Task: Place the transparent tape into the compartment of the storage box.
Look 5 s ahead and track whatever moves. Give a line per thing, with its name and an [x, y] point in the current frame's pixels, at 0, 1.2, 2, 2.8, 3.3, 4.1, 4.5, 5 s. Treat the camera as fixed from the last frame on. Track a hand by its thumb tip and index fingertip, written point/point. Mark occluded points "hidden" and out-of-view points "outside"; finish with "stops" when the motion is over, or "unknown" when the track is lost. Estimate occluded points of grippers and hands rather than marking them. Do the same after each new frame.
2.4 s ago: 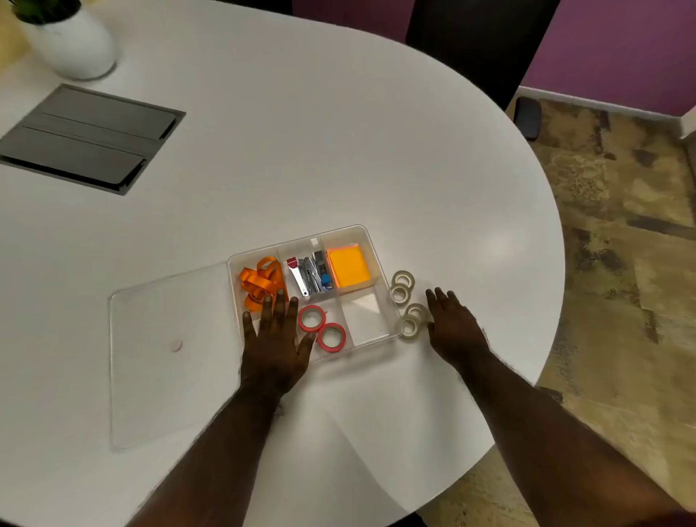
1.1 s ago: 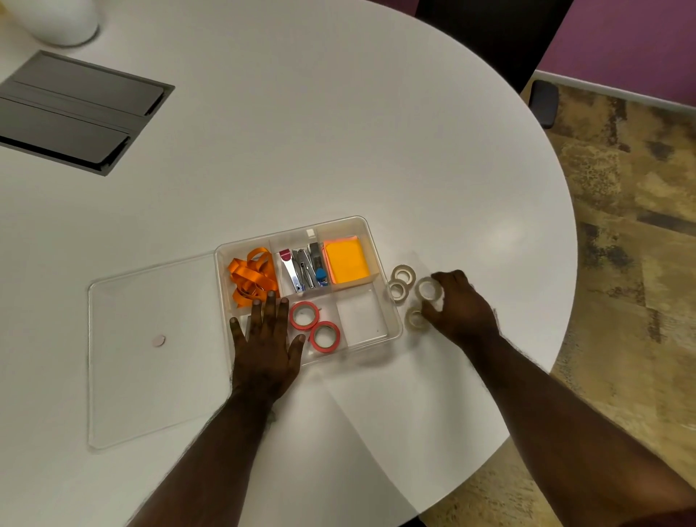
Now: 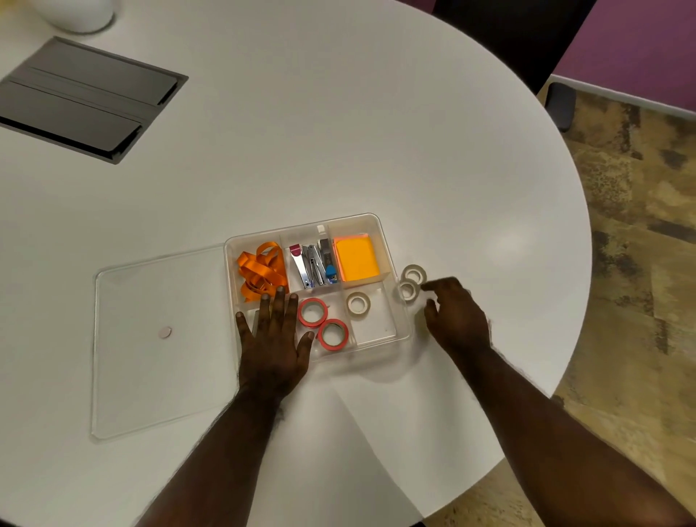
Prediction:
transparent tape roll: [407, 290] [407, 290] [407, 290] [407, 290] [407, 290] [407, 290] [407, 290] [360, 313]
transparent tape roll: [413, 275] [413, 275] [413, 275] [413, 275] [415, 275] [388, 286] [376, 306] hidden
right hand: [432, 303]/[426, 287] [355, 331]/[374, 315] [411, 297]/[406, 278] [358, 332]/[357, 298] [420, 288]/[415, 262] [385, 305]/[386, 276] [382, 317]/[378, 287] [363, 327]/[366, 298]

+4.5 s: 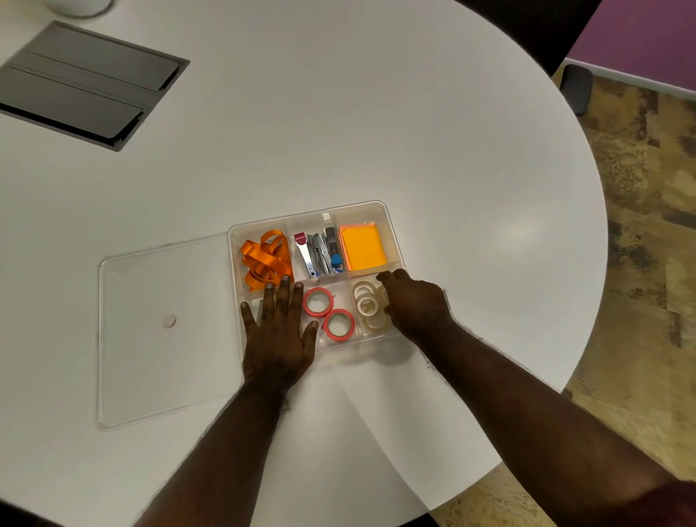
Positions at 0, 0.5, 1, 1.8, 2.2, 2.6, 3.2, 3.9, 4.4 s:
transparent tape roll: [368, 305] [366, 303] [364, 291] [364, 290] stops
right hand: [389, 307]/[385, 277] [369, 317]/[372, 288] [365, 305]/[369, 277] [369, 305]/[373, 276] [370, 296]/[375, 275] [383, 293]/[378, 274] [396, 297]/[387, 287] [387, 299]/[390, 293] [391, 301]/[388, 295]

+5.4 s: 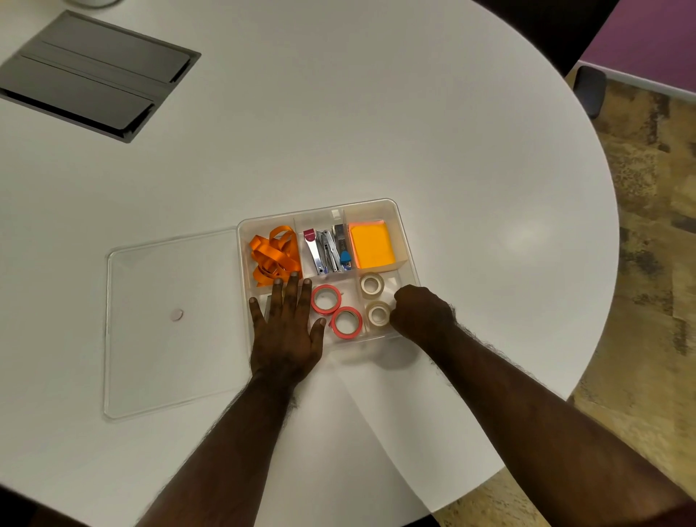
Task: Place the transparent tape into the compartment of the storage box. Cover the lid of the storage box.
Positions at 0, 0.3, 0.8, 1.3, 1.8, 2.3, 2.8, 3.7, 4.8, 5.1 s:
clear plastic lid: [177, 316] [177, 316] [177, 316] [179, 316] [176, 319] [126, 313] [81, 168] [335, 278] stops
left hand: [322, 319]/[304, 282] [315, 323]/[300, 285] [205, 347]/[200, 319] [170, 400]/[161, 405] [172, 414]/[166, 425] [67, 391]/[61, 397] outside [251, 295]/[245, 280] [252, 322]/[257, 320] [255, 352]/[257, 337]
right hand: [396, 310]/[397, 303] [399, 296]/[397, 279] [309, 325]/[309, 293] [263, 374]/[275, 322] [265, 368]/[279, 320] [260, 368]/[276, 318] [300, 258]/[319, 231] [425, 285]/[428, 282] [416, 296]/[414, 293] [419, 317]/[417, 305]

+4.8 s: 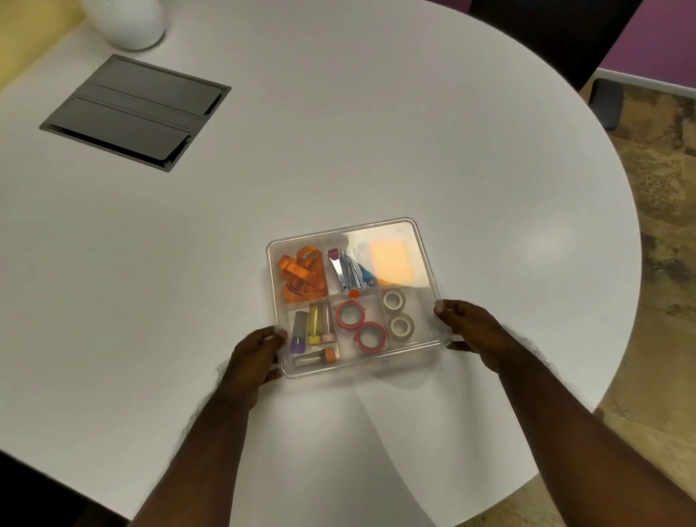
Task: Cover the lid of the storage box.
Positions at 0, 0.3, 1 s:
clear plastic lid: [355, 294] [355, 295] [373, 303]
clear compartment storage box: [357, 298] [357, 299] [374, 307]
left hand: [282, 337]/[286, 334] [285, 365]/[287, 350] [291, 357]/[292, 343]
right hand: [436, 312]/[434, 308] [439, 332]/[437, 320] [450, 358]/[453, 347]

